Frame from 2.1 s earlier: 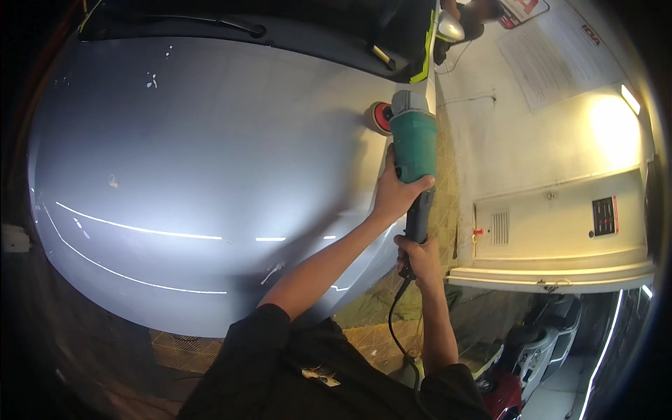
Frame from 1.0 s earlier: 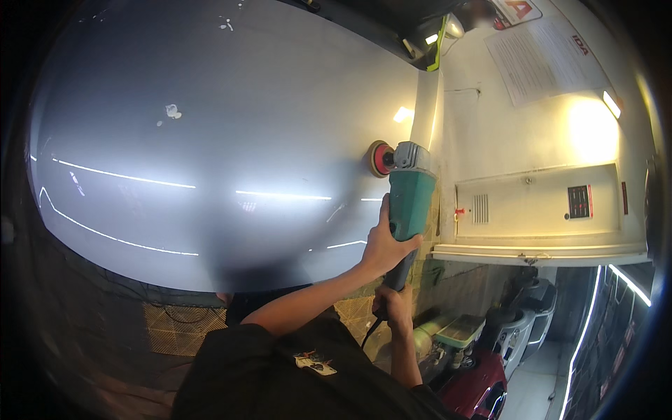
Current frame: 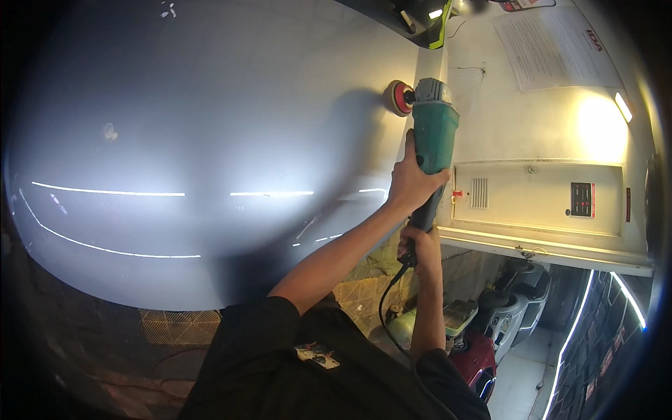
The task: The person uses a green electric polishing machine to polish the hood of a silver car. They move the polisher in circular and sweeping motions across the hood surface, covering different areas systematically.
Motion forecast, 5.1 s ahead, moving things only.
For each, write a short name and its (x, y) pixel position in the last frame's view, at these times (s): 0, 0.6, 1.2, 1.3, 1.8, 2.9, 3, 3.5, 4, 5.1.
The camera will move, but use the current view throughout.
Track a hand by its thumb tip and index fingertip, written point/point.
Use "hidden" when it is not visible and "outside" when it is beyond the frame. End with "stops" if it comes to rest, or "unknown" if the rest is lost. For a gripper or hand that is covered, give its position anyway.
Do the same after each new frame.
green electric polisher: (434, 146) (414, 200) (419, 195) (424, 179) (439, 101) (398, 231) (400, 223) (427, 152) (423, 154) (432, 88)
left hand: (447, 175)/(407, 132) (421, 232)/(388, 179) (427, 227)/(395, 177) (434, 211)/(401, 163) (455, 126)/(422, 93) (402, 260)/(376, 207) (405, 253)/(379, 201) (437, 178)/(407, 141) (434, 184)/(400, 144) (446, 112)/(415, 84)
right hand: (405, 230)/(406, 231) (374, 277)/(374, 280) (380, 272)/(380, 274) (388, 258)/(389, 260) (421, 181)/(421, 183) (377, 288)/(355, 292) (396, 275)/(362, 279) (434, 200)/(400, 217) (432, 206)/(396, 224) (445, 131)/(412, 154)

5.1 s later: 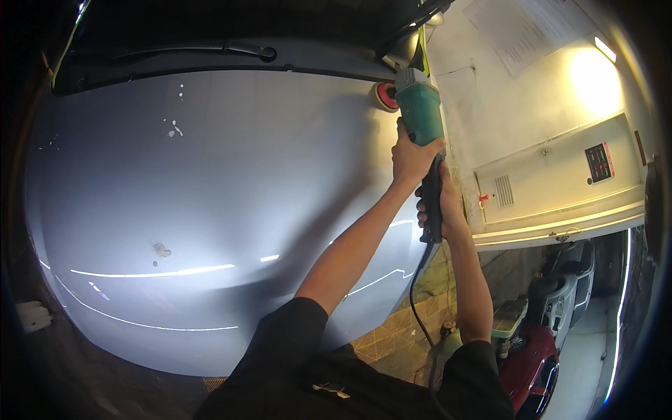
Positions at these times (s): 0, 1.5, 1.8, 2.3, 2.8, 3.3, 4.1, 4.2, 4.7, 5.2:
green electric polisher: (423, 122) (436, 162) (424, 121) (360, 124) (414, 135) (342, 144) (406, 169) (388, 171) (333, 191) (407, 203)
left hand: (443, 143)/(407, 121) (452, 186)/(410, 147) (441, 144)/(396, 109) (382, 145)/(329, 118) (426, 154)/(384, 121) (361, 164)/(310, 136) (412, 192)/(374, 154) (399, 196)/(357, 158) (353, 213)/(312, 173) (401, 231)/(379, 216)
right hand: (447, 162)/(422, 194) (455, 205)/(426, 233) (445, 163)/(420, 195) (395, 172)/(376, 214) (436, 178)/(415, 213) (378, 196)/(366, 241) (420, 219)/(395, 258) (406, 224)/(385, 264) (358, 261)/(347, 275) (409, 267)/(391, 277)

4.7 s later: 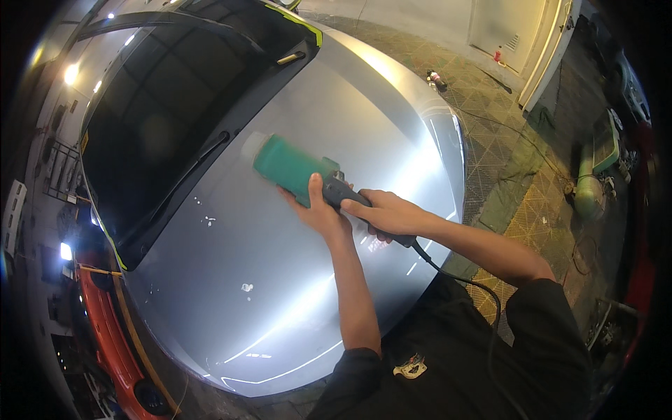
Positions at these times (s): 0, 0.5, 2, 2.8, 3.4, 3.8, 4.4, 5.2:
green electric polisher: (296, 174) (367, 130) (303, 95) (408, 184) (412, 150) (334, 94) (383, 124) (317, 150)
left hand: (320, 174)/(287, 175) (381, 152)/(375, 155) (317, 100)/(343, 115) (428, 216)/(430, 216) (430, 171)/(435, 183) (350, 103)/(370, 121) (400, 143)/(410, 159) (335, 167)/(359, 174)
right hand: (346, 200)/(366, 216) (405, 172)/(411, 191) (337, 106)/(356, 134) (450, 229)/(445, 251) (451, 188)/(446, 218) (374, 111)/(386, 144) (424, 157)/(424, 191) (355, 183)/(370, 211)

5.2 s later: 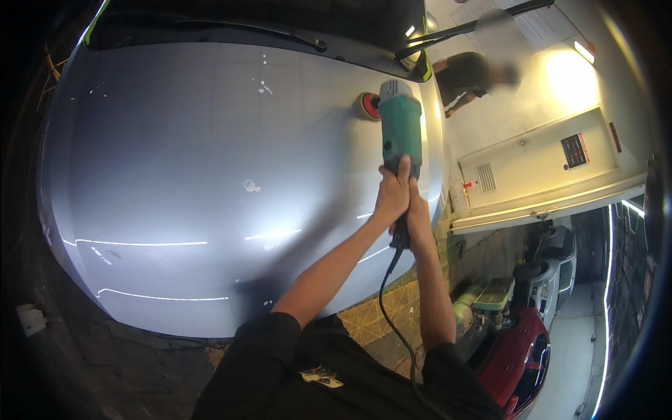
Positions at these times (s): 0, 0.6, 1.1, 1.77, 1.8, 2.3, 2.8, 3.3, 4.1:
green electric polisher: (401, 133) (409, 175) (383, 164) (368, 90) (369, 91) (365, 83) (345, 90) (426, 123) (341, 113)
left hand: (406, 156)/(387, 172) (412, 205)/(392, 211) (387, 199)/(373, 202) (371, 106)/(360, 128) (371, 107)/(360, 129) (364, 99)/(353, 120) (323, 111)/(346, 132) (411, 136)/(411, 158) (340, 148)/(336, 164)
right hand: (416, 179)/(393, 203) (419, 227)/(396, 245) (399, 221)/(380, 238) (388, 129)/(373, 160) (389, 130)/(373, 162) (382, 122)/(364, 152) (364, 160)/(345, 154) (427, 172)/(410, 168) (355, 182)/(331, 178)

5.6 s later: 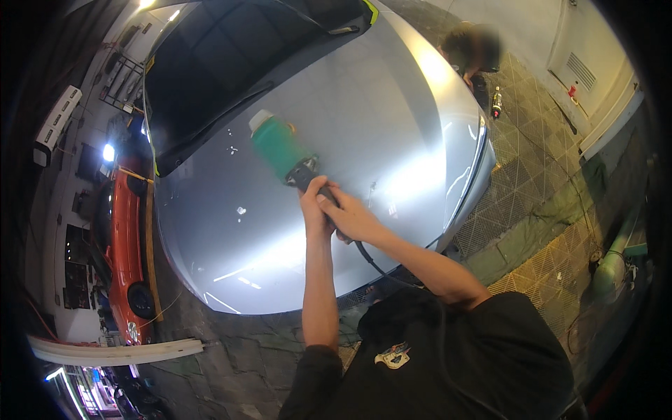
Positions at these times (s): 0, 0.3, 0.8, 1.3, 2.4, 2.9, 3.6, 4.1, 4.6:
green electric polisher: (284, 151) (349, 112) (286, 175) (388, 132) (396, 147) (311, 203) (424, 167) (441, 214) (389, 271)
left hand: (324, 177)/(320, 175) (380, 153)/(378, 155) (329, 195)/(326, 195) (416, 183)/(403, 176) (424, 198)/(410, 189) (355, 237)/(342, 230) (429, 190)/(423, 186) (456, 217)/(428, 204) (401, 279)/(391, 254)
right hand: (322, 196)/(324, 193) (375, 172)/(373, 172) (335, 217)/(332, 214) (410, 201)/(402, 197) (423, 220)/(414, 211) (362, 262)/(358, 250) (461, 242)/(447, 237) (468, 295)/(465, 278) (457, 308)/(452, 287)

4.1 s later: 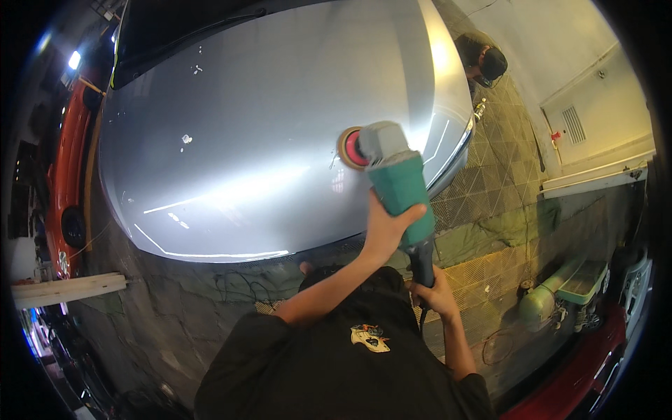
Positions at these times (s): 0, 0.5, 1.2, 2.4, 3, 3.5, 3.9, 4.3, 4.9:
green electric polisher: (402, 197) (331, 241) (334, 163) (329, 215) (314, 248) (410, 223) (323, 254) (268, 278) (399, 240)
left hand: (419, 207)/(391, 183) (345, 254)/(338, 224) (350, 183)/(324, 166) (348, 232)/(327, 211) (333, 264)/(315, 239) (423, 245)/(402, 217) (337, 271)/(322, 243) (281, 288)/(271, 268) (410, 262)/(388, 234)
right hand: (408, 287)/(408, 268) (392, 295)/(391, 273) (345, 275)/(347, 256) (352, 298)/(359, 274) (327, 301)/(350, 255) (392, 275)/(422, 248) (321, 298)/(351, 271) (290, 315)/(309, 282) (379, 288)/(409, 265)

